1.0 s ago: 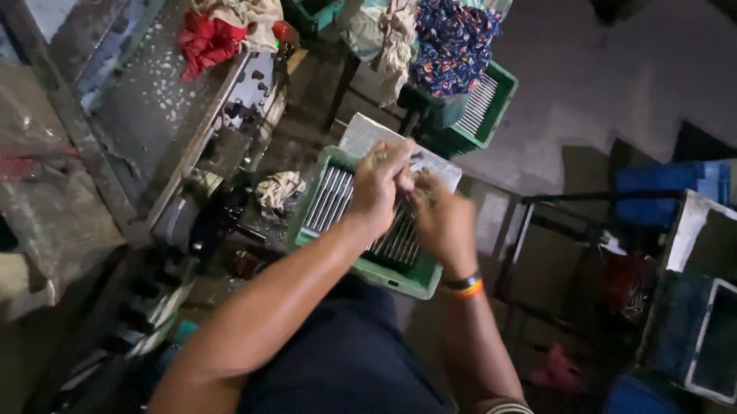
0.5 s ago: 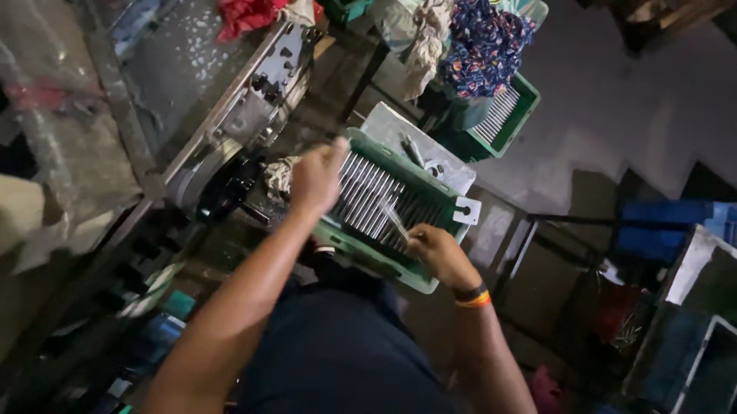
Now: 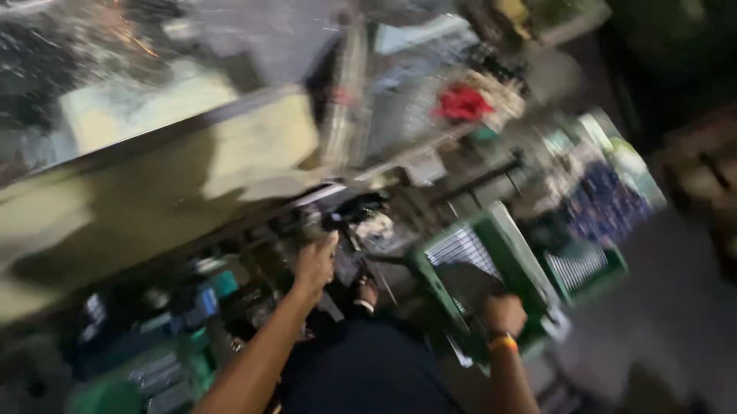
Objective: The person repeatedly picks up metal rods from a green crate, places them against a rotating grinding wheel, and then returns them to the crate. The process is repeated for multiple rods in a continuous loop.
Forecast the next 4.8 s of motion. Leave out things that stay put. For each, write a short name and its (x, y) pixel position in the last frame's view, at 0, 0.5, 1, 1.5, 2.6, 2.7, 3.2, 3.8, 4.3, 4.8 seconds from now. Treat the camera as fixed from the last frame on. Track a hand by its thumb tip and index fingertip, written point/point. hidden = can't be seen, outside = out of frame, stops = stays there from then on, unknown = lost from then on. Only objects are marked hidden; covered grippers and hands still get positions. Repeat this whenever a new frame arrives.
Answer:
steel rod: hidden hidden hidden hidden hidden hidden (283, 290) (343, 224) (378, 198) (355, 165)
small metal clamp dog: (300, 334) (171, 373) outside outside (224, 337) (251, 327) (266, 307) (328, 235) (363, 210) (273, 157)
left hand: (335, 236)/(337, 255) (175, 374)/(182, 374) outside outside (211, 342)/(236, 339) (229, 323)/(252, 319) (251, 293)/(271, 315) (318, 219)/(324, 249) (354, 201)/(356, 225) (332, 166)/(334, 188)
right hand: (492, 303)/(498, 308) (284, 281)/(282, 272) outside outside (276, 375)/(280, 371) (269, 342)/(271, 341) (292, 278)/(298, 283) (363, 213)/(358, 225) (399, 180)/(393, 194) (378, 138)/(378, 153)

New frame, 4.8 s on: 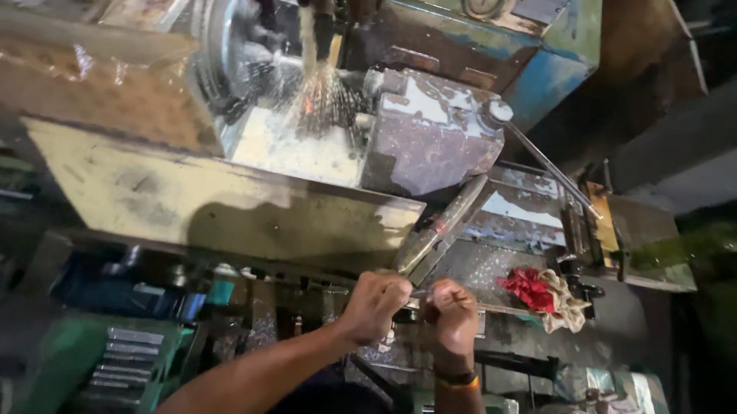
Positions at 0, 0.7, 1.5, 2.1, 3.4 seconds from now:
steel rod: (418, 294) (307, 133) (309, 94) (342, 110) (296, 84)
small metal clamp dog: (372, 259) (305, 87) (291, 38) hidden (282, 80)
left hand: (402, 286)/(390, 302) (281, 66)/(304, 119) (271, 18)/(295, 53) (327, 97)/(321, 91) (301, 69)/(303, 71)
right hand: (449, 285)/(441, 297) (360, 367)/(366, 360) (356, 310)/(357, 298) (537, 196)/(531, 168) (547, 194)/(575, 181)

